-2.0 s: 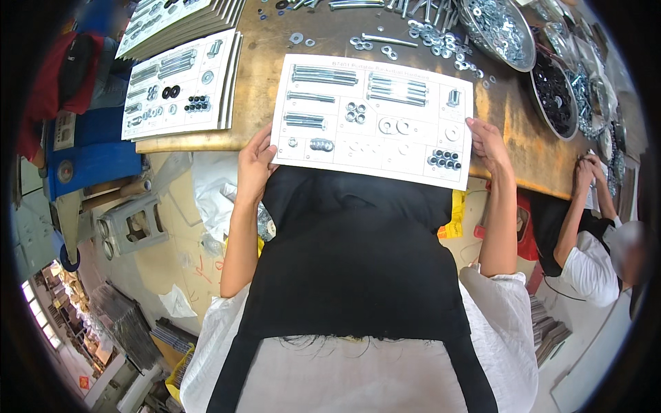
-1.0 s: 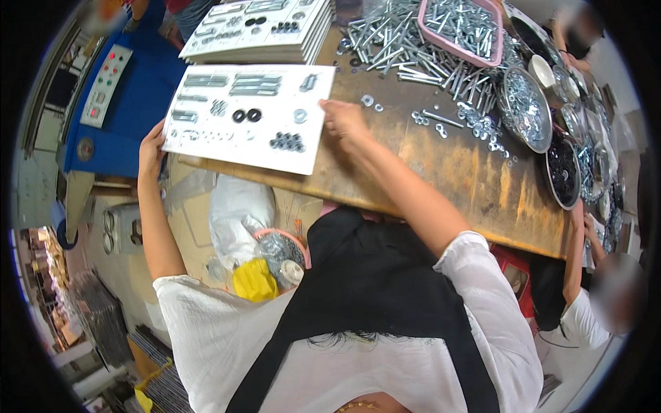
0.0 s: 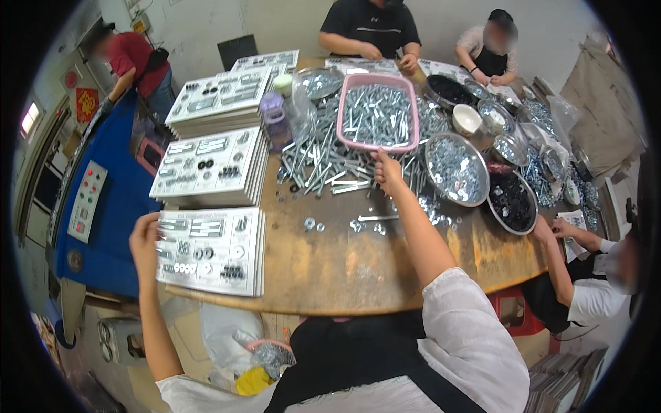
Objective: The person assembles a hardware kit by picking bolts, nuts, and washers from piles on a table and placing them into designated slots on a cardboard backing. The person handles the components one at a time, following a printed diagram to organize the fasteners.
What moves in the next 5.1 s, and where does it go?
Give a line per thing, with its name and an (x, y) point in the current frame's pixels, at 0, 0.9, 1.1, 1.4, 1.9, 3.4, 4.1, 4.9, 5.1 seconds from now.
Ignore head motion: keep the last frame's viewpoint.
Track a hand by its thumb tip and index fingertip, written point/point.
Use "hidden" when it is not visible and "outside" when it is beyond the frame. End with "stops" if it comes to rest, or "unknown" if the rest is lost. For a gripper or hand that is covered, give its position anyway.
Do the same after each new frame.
pink basket of bolts: (378, 114) (383, 102) (383, 101) (382, 102) (380, 103) (374, 115) stops
white hardware kit card: hidden (565, 206) (565, 206) (565, 206) (565, 206) (565, 206) (515, 259) (481, 266) (455, 275)
left hand: (160, 224)/(164, 216) (390, 156)/(385, 141) (387, 141)/(383, 138) (389, 146)/(382, 141) (376, 173)/(377, 159) (410, 221)/(405, 220) (490, 292)/(488, 299) (446, 302)/(440, 312) (409, 310)/(404, 321)
right hand: (380, 149)/(373, 157) (392, 120)/(396, 125) (391, 116)/(397, 122) (394, 120)/(400, 125) (391, 124)/(395, 129) (475, 239)/(469, 228) (551, 280)/(550, 272) (533, 292)/(531, 284) (515, 301)/(512, 291)

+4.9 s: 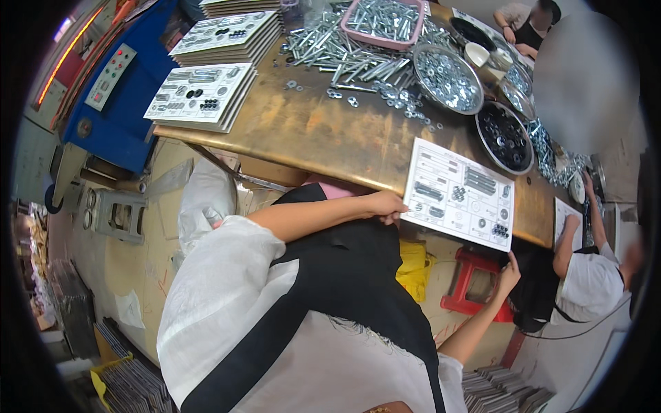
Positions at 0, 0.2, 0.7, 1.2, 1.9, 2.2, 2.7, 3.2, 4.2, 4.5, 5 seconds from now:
white hardware kit card: (460, 193) (426, 182) (363, 164) (340, 144) (345, 147) stops
stack of silver washers: hidden hidden hidden hidden (418, 216) (361, 160) (334, 157) (354, 158) (335, 172) (334, 168) (350, 157)
left hand: (408, 208)/(399, 217) (365, 194)/(356, 204) (288, 173)/(289, 183) (261, 151)/(262, 163) (293, 135)/(301, 144) (348, 153)/(354, 141) (328, 149)/(329, 138) (349, 168)/(354, 148) (325, 172)/(345, 163) (319, 170)/(343, 166) (335, 155)/(344, 137)
right hand: (510, 263)/(510, 252) (487, 257)/(487, 244) (439, 242)/(438, 227) (415, 220)/(413, 204) (433, 196)/(425, 176) (375, 136)/(361, 115) (350, 134)/(332, 120) (368, 141)/(360, 127) (336, 176)/(328, 166) (328, 176)/(326, 167) (337, 161)/(339, 148)

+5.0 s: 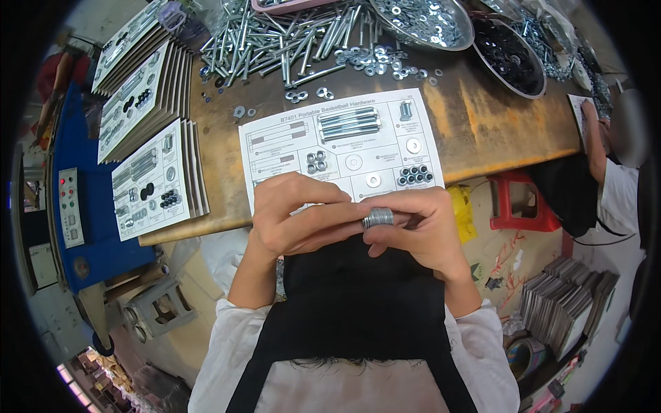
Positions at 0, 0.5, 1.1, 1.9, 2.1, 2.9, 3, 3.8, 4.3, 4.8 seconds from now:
stack of silver washers: (378, 218) (370, 224) (383, 224) (334, 265) (341, 257) (351, 231) (351, 232) (324, 268) (338, 237) (348, 242)
left hand: (355, 220)/(360, 204) (354, 224)/(347, 208) (366, 226)/(374, 206) (340, 192)/(339, 180) (341, 191)/(340, 178) (342, 240)/(334, 226) (347, 238)/(342, 221) (330, 197)/(332, 182) (327, 227)/(323, 204) (344, 244)/(337, 230)
right hand: (364, 234)/(356, 207) (361, 241)/(348, 215) (375, 236)/(362, 214) (336, 283)/(321, 271) (339, 273)/(328, 264) (340, 246)/(327, 225) (342, 246)/(329, 225) (324, 287)/(308, 273) (330, 255)/(319, 238) (339, 253)/(322, 232)

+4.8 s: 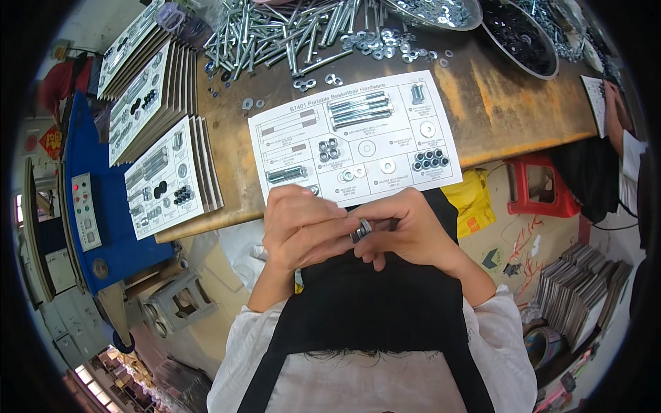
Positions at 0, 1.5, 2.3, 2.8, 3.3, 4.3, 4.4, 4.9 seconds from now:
stack of silver washers: (362, 230) (327, 197) (315, 187) (312, 188) hidden hidden hidden hidden
small stack of silver washers: hidden hidden hidden (423, 34) (359, 118) (340, 200) (342, 191) (346, 203)
left hand: (359, 232)/(350, 219) (330, 205)/(334, 192) (311, 187)/(310, 183) (318, 186)/(318, 180) (364, 136)/(353, 112) (334, 215)/(339, 193) (341, 197)/(337, 172) (340, 209)/(328, 201)
right hand: (353, 242)/(335, 221) (335, 203)/(331, 206) outside (421, 13)/(409, 3) (361, 87)/(327, 78) (345, 215)/(338, 201) (346, 201)/(337, 184) (341, 217)/(330, 194)

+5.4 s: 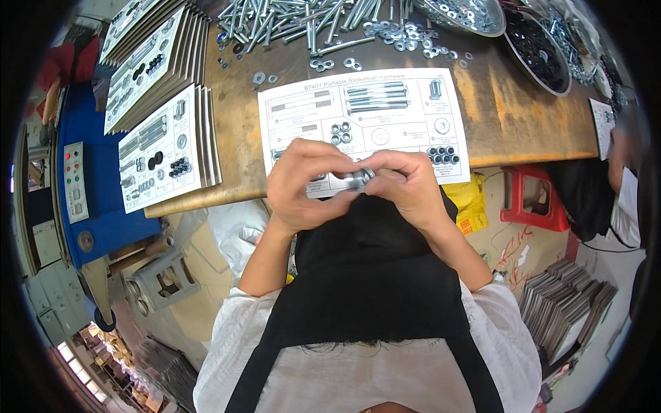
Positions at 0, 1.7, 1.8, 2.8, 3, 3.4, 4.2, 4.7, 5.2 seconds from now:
small stack of silver washers: (362, 179) hidden (450, 74) hidden hidden hidden hidden hidden hidden
black washers: hidden hidden hidden hidden (525, 39) (454, 95) (371, 182) (382, 169) (451, 110)
left hand: (356, 186)/(350, 162) (320, 167)/(319, 148) (315, 165)/(315, 147) (254, 160)/(256, 155) (253, 161)/(254, 156) (307, 128)/(306, 121) (365, 188)/(377, 165) (369, 174)/(369, 146) (384, 139)/(387, 124)
right hand: (355, 185)/(352, 168) (446, 74)/(437, 72) (455, 51)/(439, 44) (512, 39)/(516, 38) (529, 36)/(526, 35) (460, 80)/(452, 71) (380, 183)/(363, 170) (380, 176)/(367, 148) (452, 115)/(430, 95)

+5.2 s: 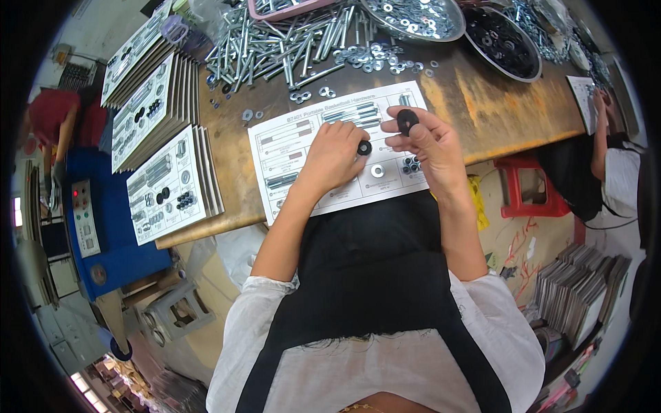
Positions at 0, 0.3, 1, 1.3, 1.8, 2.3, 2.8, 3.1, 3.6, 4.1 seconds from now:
black washers: (407, 122) (412, 127) (351, 150) (354, 154) stops
long silver bolts: hidden hidden hidden hidden hidden hidden (280, 105) (291, 130) (283, 140) (290, 135)
long silver bolts: hidden hidden hidden hidden hidden hidden hidden (320, 62) (281, 127) (291, 129)
left hand: (362, 157)/(363, 143) (368, 156)/(371, 138) (347, 159)/(346, 140) (353, 162)/(347, 146) (317, 83)/(312, 75) (297, 71)/(285, 65) (265, 117)/(266, 110) (273, 142)/(276, 131) (271, 148)/(264, 129) (281, 145)/(279, 131)
right hand: (407, 126)/(389, 112) (408, 131)/(396, 118) (409, 116)/(387, 112) (414, 120)/(400, 114) (405, 123)/(393, 117) (335, 92)/(328, 88) (307, 77)/(316, 69) (329, 73)/(334, 65) (305, 123)/(302, 119) (318, 116)/(315, 113)

